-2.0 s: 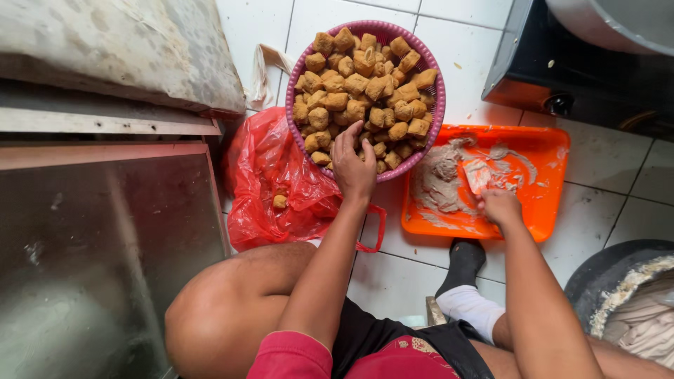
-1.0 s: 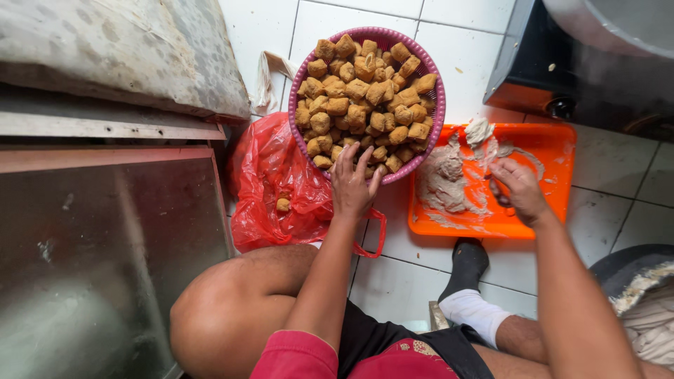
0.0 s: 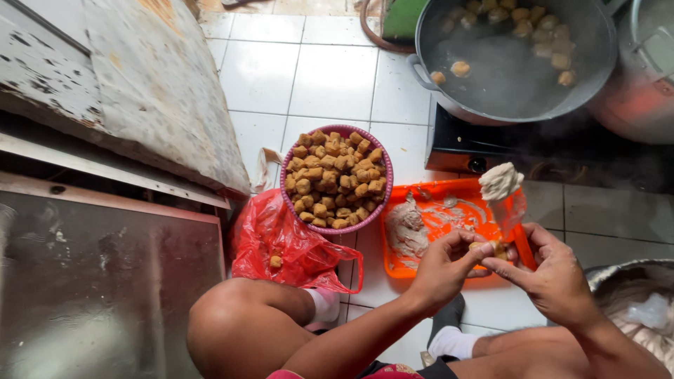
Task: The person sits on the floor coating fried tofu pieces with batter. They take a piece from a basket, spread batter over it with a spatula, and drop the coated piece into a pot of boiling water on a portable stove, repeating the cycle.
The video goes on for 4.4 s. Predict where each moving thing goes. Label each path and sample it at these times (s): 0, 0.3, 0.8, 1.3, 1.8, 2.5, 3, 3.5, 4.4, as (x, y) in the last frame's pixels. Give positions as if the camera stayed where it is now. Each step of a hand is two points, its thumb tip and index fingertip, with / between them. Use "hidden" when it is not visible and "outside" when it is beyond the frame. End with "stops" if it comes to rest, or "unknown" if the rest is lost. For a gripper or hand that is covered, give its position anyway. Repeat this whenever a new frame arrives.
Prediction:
orange plastic spatula: (510, 217) (515, 217) (495, 235) (500, 225) (505, 226) (504, 236) (543, 237) (553, 242) (541, 229)
fried tofu piece: (491, 249) (504, 254) (453, 222) (455, 234) (453, 233) (461, 216) (444, 164) (468, 26) (468, 26)
left hand: (487, 249)/(487, 247) (486, 251)/(489, 249) (439, 217)/(442, 214) (462, 238)/(457, 192) (449, 221)/(446, 197) (441, 224)/(433, 201) (434, 167)/(436, 176) (340, 163)/(348, 126) (329, 202)/(331, 190)
right hand: (492, 264)/(499, 241) (509, 258)/(505, 241) (509, 249)/(499, 259) (520, 244)/(511, 236) (520, 247)/(532, 230) (521, 245)/(501, 266) (560, 251)/(530, 274) (574, 261)/(545, 286) (557, 249)/(529, 268)

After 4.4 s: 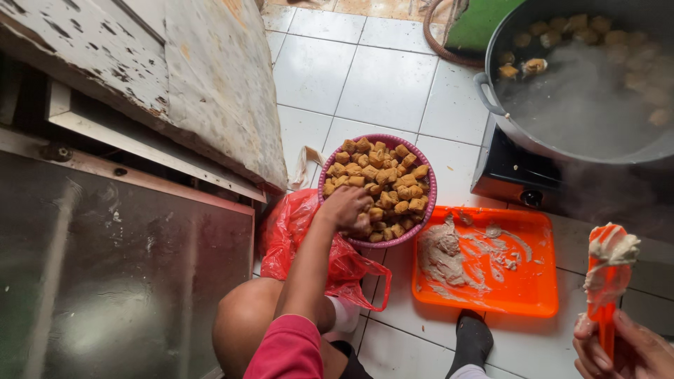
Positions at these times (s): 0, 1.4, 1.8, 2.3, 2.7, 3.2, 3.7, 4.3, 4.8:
orange plastic spatula: (605, 290) (473, 290) (473, 266) (559, 244) (583, 264) (600, 271) (561, 272) (592, 268) (585, 267)
fried tofu piece: hidden hidden (395, 217) (515, 283) (538, 304) (546, 295) (511, 257) (532, 269) (481, 236)
left hand: (364, 215)/(368, 202) (378, 198)/(374, 186) (403, 212)/(396, 205) (521, 285)/(508, 276) (546, 304)/(544, 300) (542, 294)/(544, 295) (516, 264)/(523, 244) (522, 276)/(536, 238) (493, 247)/(490, 226)
right hand: (622, 317)/(583, 331) (475, 289)/(480, 294) (478, 265)/(471, 279) (549, 273)/(557, 279) (559, 306)/(565, 300) (580, 303)/(581, 303) (580, 306)/(565, 287) (599, 298)/(602, 281) (601, 300)/(613, 287)

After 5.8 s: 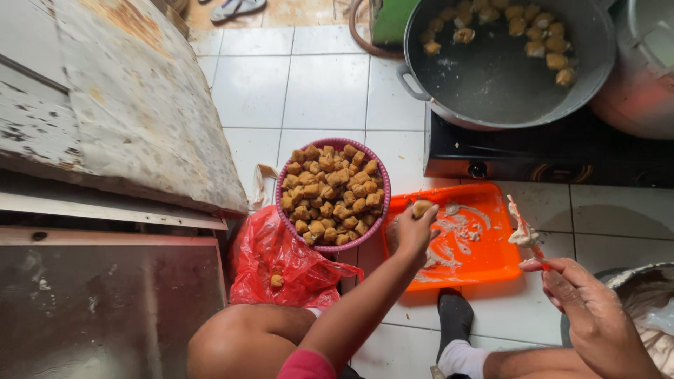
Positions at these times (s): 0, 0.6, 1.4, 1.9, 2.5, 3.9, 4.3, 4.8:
orange plastic spatula: (530, 240) (542, 231) (463, 263) (424, 265) (500, 189) (505, 234) (498, 249) (504, 249)
fried tofu piece: (422, 208) (467, 113) stops
fried tofu piece: hidden hidden hidden hidden (390, 224) (486, 279) (437, 233) (450, 239)
left hand: (438, 207)/(432, 206) (476, 122)/(480, 90) (339, 240)/(328, 229) (331, 236)/(315, 227) (392, 228)/(393, 221) (488, 282)/(478, 277) (439, 232)/(439, 236) (439, 246)/(451, 220)
right hand: (548, 279)/(532, 272) (557, 270)/(539, 260) (477, 269)/(480, 269) (430, 268)/(424, 275) (511, 220)/(511, 221) (499, 283)/(500, 262) (514, 272)/(500, 266) (519, 273)/(515, 258)

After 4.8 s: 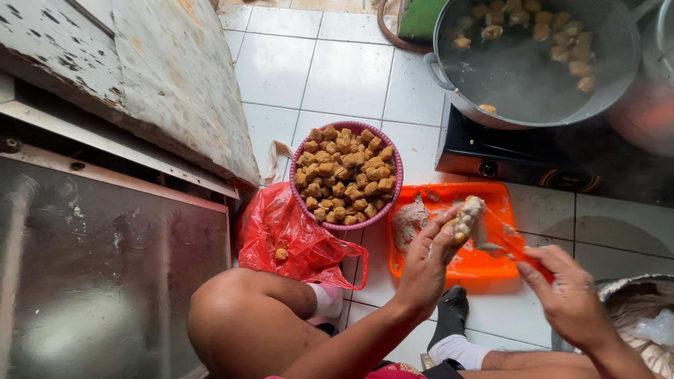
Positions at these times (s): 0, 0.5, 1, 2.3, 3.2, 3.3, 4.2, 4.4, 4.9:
orange plastic spatula: (510, 242) (515, 230) (530, 221) (598, 238) (532, 209) (498, 215) (422, 266) (434, 257) (477, 212)
fried tofu piece: (461, 224) (476, 236) (448, 209) (480, 127) hidden hidden hidden hidden hidden
left hand: (450, 229)/(463, 207) (471, 263)/(466, 210) (443, 218)/(435, 179) (474, 138)/(481, 117) (314, 179)/(314, 159) (315, 177)/(314, 158) (334, 231)/(326, 215) (346, 232)/(337, 217) (416, 228)/(415, 218)
right hand: (522, 265)/(519, 252) (522, 253)/(525, 237) (537, 249)/(549, 234) (608, 271)/(569, 272) (535, 232)/(529, 235) (515, 232)/(514, 227) (430, 273)/(428, 282) (440, 263)/(438, 273) (485, 230)/(482, 232)

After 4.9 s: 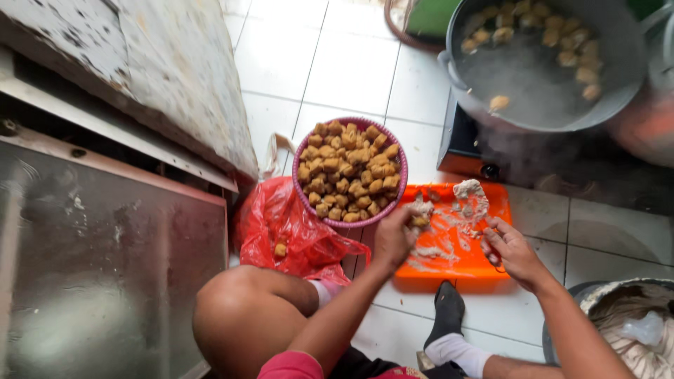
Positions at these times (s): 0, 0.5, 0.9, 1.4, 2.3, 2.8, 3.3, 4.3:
orange plastic spatula: (479, 214) (511, 230) (470, 241) (435, 274) (452, 221) (536, 250) (518, 258) (515, 247)
fried tofu piece: (419, 217) (463, 257) (334, 210) (342, 227) (416, 242) (501, 289) (461, 235) (459, 234)
left hand: (419, 228)/(418, 218) (466, 262)/(468, 251) (348, 213)/(344, 207) (354, 236)/(351, 224) (423, 239)/(418, 239) (499, 281)/(502, 277) (463, 230)/(463, 231) (468, 253)/(460, 219)
right hand: (486, 232)/(483, 234) (504, 257)/(499, 248) (471, 263)/(470, 254) (445, 280)/(447, 282) (451, 240)/(453, 243) (519, 286)/(512, 278) (519, 285)/(502, 288) (537, 275)/(549, 261)

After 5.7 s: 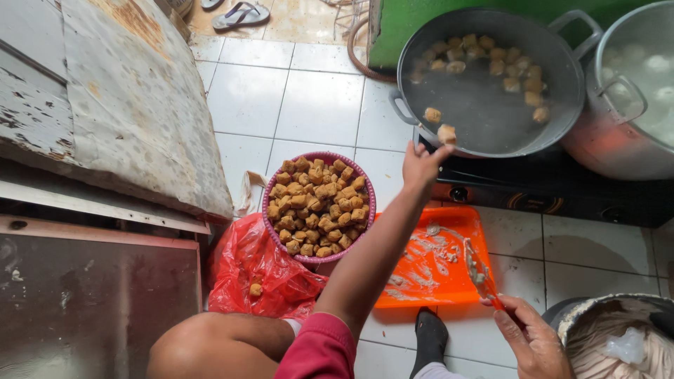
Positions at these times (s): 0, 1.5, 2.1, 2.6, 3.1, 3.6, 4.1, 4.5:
orange plastic spatula: (481, 278) (440, 253) (419, 245) (455, 228) (531, 250) (521, 229) (489, 236) (502, 238)
fried tofu piece: (447, 134) hidden hidden hidden (462, 86) stops
fried tofu piece: hidden hidden hidden hidden (349, 222) (492, 258) (465, 270) (475, 276)
left hand: (452, 145)/(412, 138) (335, 249)/(322, 216) (320, 249)/(320, 220) (312, 241)/(307, 230) (350, 226)/(346, 216) (468, 260)/(495, 248) (459, 275)/(462, 261) (466, 278)/(465, 276)
right hand: (499, 317)/(491, 304) (440, 260)/(442, 261) (423, 255)/(420, 257) (464, 241)/(462, 248) (541, 270)/(527, 269) (491, 276)/(500, 257) (467, 290)/(477, 265) (491, 276)/(485, 265)

